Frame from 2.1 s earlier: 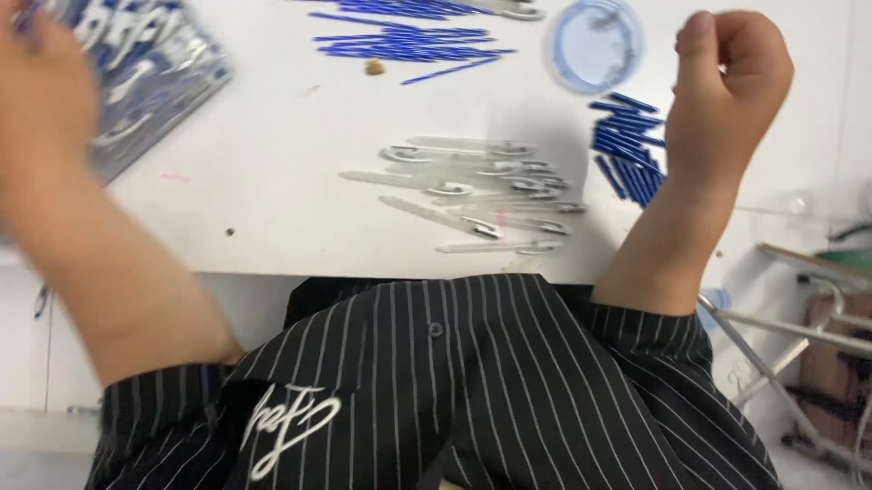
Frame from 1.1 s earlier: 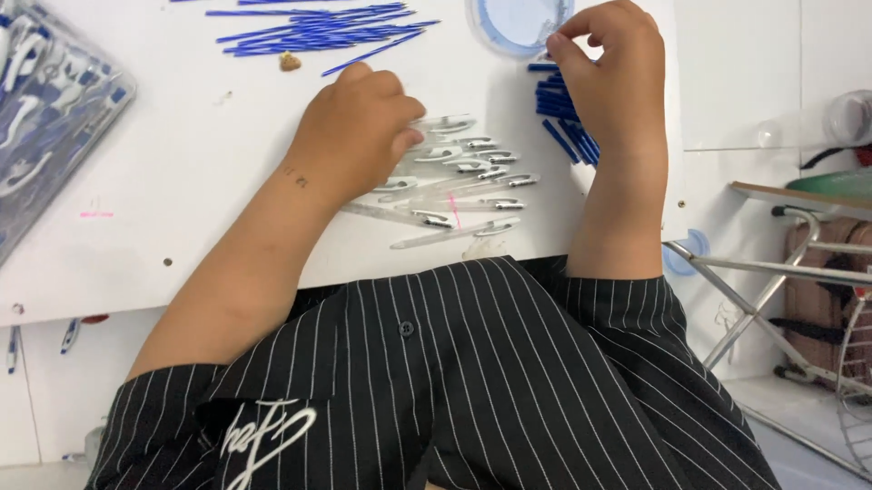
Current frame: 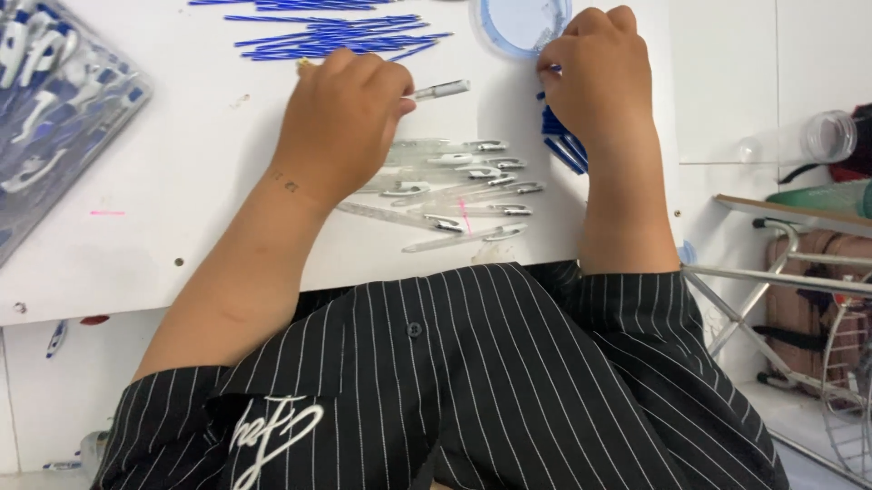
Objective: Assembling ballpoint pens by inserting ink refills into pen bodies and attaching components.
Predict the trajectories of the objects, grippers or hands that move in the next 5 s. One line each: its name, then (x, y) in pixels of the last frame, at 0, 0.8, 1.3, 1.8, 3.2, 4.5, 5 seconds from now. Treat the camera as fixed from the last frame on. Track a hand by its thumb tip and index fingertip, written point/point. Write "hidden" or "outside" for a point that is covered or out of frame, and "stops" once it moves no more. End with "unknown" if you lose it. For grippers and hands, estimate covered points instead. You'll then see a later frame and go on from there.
clear pen barrel with white clip: (425, 94) (444, 99) (429, 62) (369, 7) (425, 68) (429, 72) (436, 84)
thin blue ink refill: (409, 53) (409, 53) (394, 62) (385, 68) (499, 4) hidden hidden
dark blue pen plunger: hidden hidden hidden hidden hidden (537, 36) (502, 37)
small metal spring: (553, 68) (483, 71) hidden hidden hidden hidden hidden
left hand: (403, 101)/(395, 102) (421, 107)/(430, 109) (398, 84)/(418, 84) (345, 33)/(370, 30) (411, 93)/(427, 94) (415, 99)/(422, 110) (419, 106)/(424, 122)
right hand: (555, 69)/(546, 72) (504, 51)/(513, 46) (537, 37)/(525, 19) (401, 63)/(410, 70) outside (565, 16)/outside (528, 20)/(522, 7)

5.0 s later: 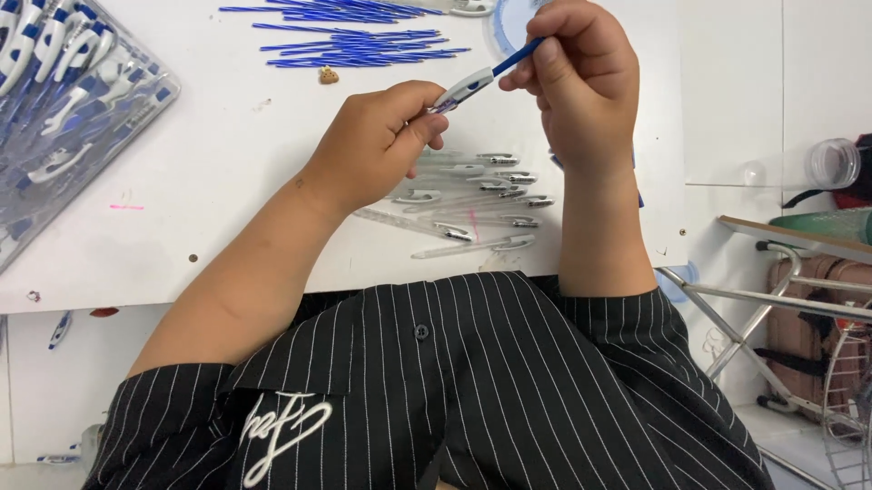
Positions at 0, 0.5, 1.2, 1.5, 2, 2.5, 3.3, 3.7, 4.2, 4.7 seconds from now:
dark blue pen plunger: (518, 56) (502, 76) (500, 77) (502, 79) (497, 82) (498, 79) (527, 52) (515, 63) (517, 71) (518, 60)
left hand: (435, 118)/(438, 133) (434, 125)/(434, 138) (433, 128)/(433, 137) (435, 127)/(438, 138) (431, 122)/(433, 144) (425, 113)/(407, 140) (420, 96)/(424, 115) (415, 93)/(424, 126) (422, 101)/(425, 135) (416, 91)/(414, 140)
right hand: (544, 41)/(538, 28) (521, 41)/(526, 72) (522, 50)/(518, 73) (524, 50)/(524, 75) (520, 70)/(517, 76) (522, 48)/(525, 86) (551, 27)/(541, 66) (532, 50)/(523, 69) (533, 54)/(556, 98) (540, 34)/(533, 78)

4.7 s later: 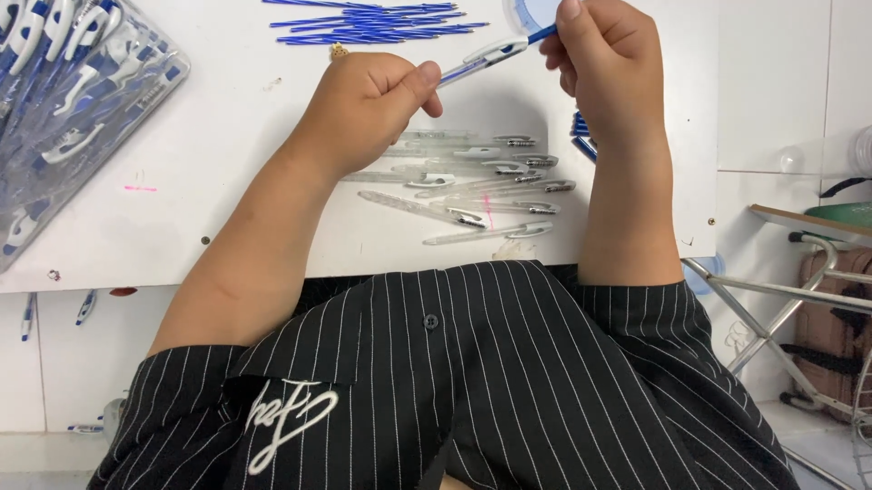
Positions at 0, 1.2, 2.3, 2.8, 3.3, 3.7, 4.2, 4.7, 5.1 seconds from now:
clear pen barrel with white clip: (466, 67) (467, 81) (32, 18) hidden hidden hidden hidden hidden hidden
clear pen barrel with white clip: hidden hidden (395, 137) (437, 139) (440, 135) (443, 64) (390, 76) (359, 56) (392, 17)
small metal spring: hidden hidden hidden hidden hidden hidden (493, 20) (503, 30) (510, 38)
left hand: (433, 69)/(430, 122) (433, 103)/(458, 104) (109, 7)/outside (415, 120)/(415, 129) (425, 135)/(423, 145) (423, 81)/(432, 62) outside/(372, 10) (343, 23)/(367, 10) (406, 37)/(379, 78)
right hand: (569, 5)/(559, 54) (532, 32)/(517, 64) outside/(683, 33) (590, 8)/(587, 14) (571, 15)/(578, 16) outside/(573, 0) (515, 4)/(520, 7) (468, 58)/(473, 57) (520, 13)/(528, 12)

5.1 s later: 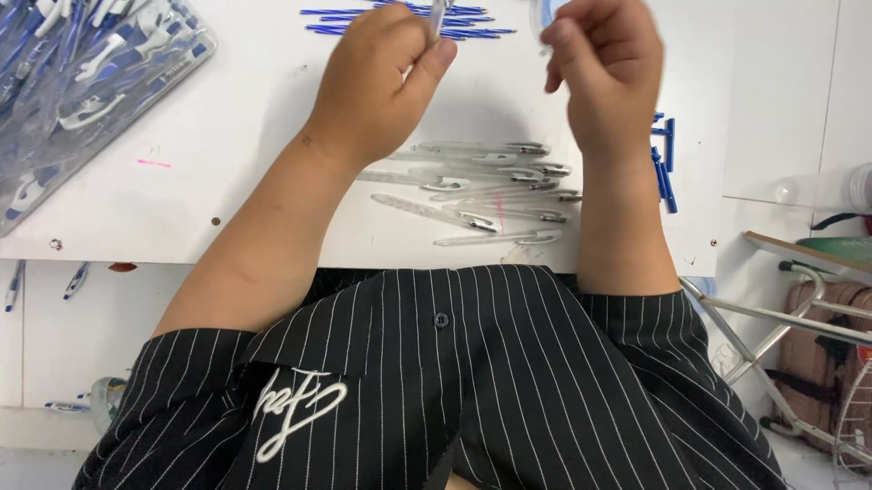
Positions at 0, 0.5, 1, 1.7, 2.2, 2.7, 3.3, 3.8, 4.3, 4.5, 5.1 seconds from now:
clear pen barrel with white clip: (437, 19) (490, 75) (480, 42) (465, 19) (464, 17) (489, 62) (481, 37) (487, 50) (486, 62) stops
thin blue ink refill: hidden hidden hidden (474, 59) (530, 18) (587, 21) (519, 6) hidden hidden hidden hidden
dark blue pen plunger: (613, 67) (613, 67) (613, 67) (613, 67) (613, 67) (613, 67) (613, 67) (626, 47) (653, 44) (660, 34) (572, 36)
left hand: (446, 40)/(414, 78) (459, 102)/(464, 89) (447, 84)/(462, 53) (424, 57)/(441, 46) (435, 50)/(451, 33) (437, 93)/(485, 73) (425, 81)/(464, 59) (430, 85)/(466, 64) (435, 84)/(465, 63) (429, 84)/(466, 57) (447, 83)/(477, 48)
right hand: (558, 27)/(565, 26) (574, 23)/(584, 27) (558, 17)/(543, 10) (501, 62)/(501, 66) (547, 38)/(541, 35) (615, 9)/outside (640, 52)/(638, 58) (617, 79)/(619, 92) (638, 60)/(650, 63) (669, 47)/(660, 59) (595, 40)/(588, 33)

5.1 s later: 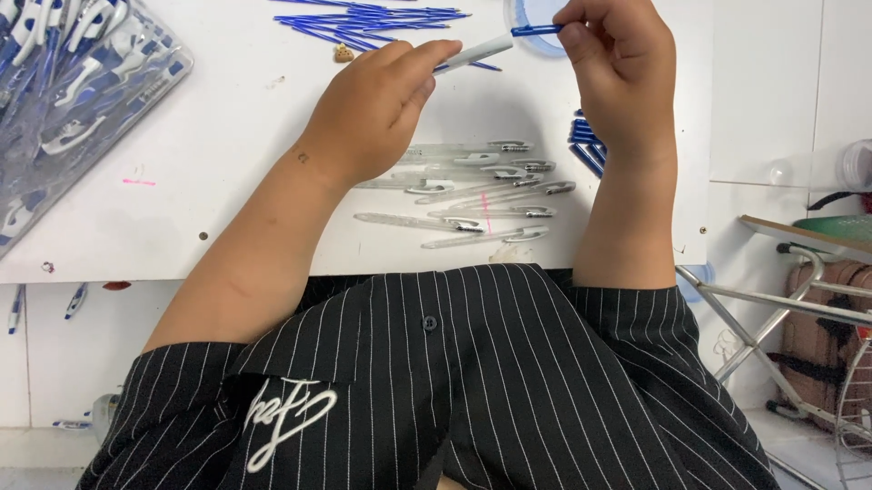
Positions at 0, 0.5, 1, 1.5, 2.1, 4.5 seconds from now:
dark blue pen plunger: (540, 29) (539, 39) (530, 47) (529, 37) hidden hidden
left hand: (425, 82)/(453, 46) (418, 83)/(430, 69) (422, 87)/(435, 77) (425, 84)/(431, 75) (426, 87)/(434, 80) (311, 71)/(314, 55)
right hand: (571, 31)/(563, 25) (574, 35)/(563, 27) (550, 44)/(542, 41) (540, 35)/(544, 40) (531, 34)/(533, 46) (511, 102)/(509, 94)

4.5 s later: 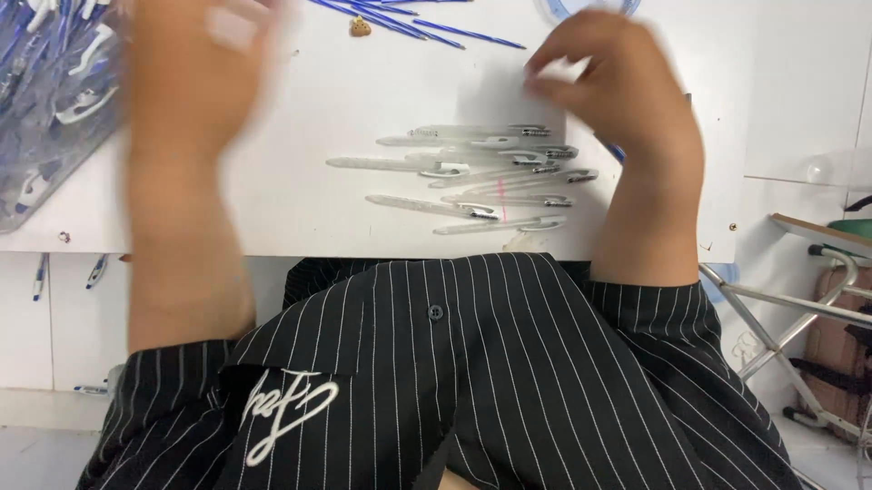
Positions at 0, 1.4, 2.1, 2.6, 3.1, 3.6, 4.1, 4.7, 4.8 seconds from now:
clear pen barrel with white clip: (480, 131) (524, 35) (487, 67) (406, 18) (449, 119) (457, 136) (481, 99) (476, 57) (475, 59)
thin blue ink refill: (470, 34) hidden hidden (451, 33) (565, 14) (555, 16) (579, 10) hidden hidden
dark blue pen plunger: hidden (657, 90) (657, 90) (657, 90) (657, 90) (657, 90) (657, 90) (647, 84) (633, 88)
left hand: (330, 45)/(334, 28) (483, 70)/(450, 70) (484, 89)/(518, 77) outside/(404, 29) (460, 67)/(504, 40) (477, 100)/(519, 94) (481, 96)/(470, 124) (470, 68)/(491, 41) (469, 71)/(487, 48)
right hand: (536, 82)/(534, 74) (541, 16)/(536, 19) (491, 51)/(470, 22) (488, 46)/(481, 40) outside/(586, 7) (566, 3)/(557, 18) (512, 58)/(510, 63) (652, 93)/(642, 82) (637, 96)/(631, 88)

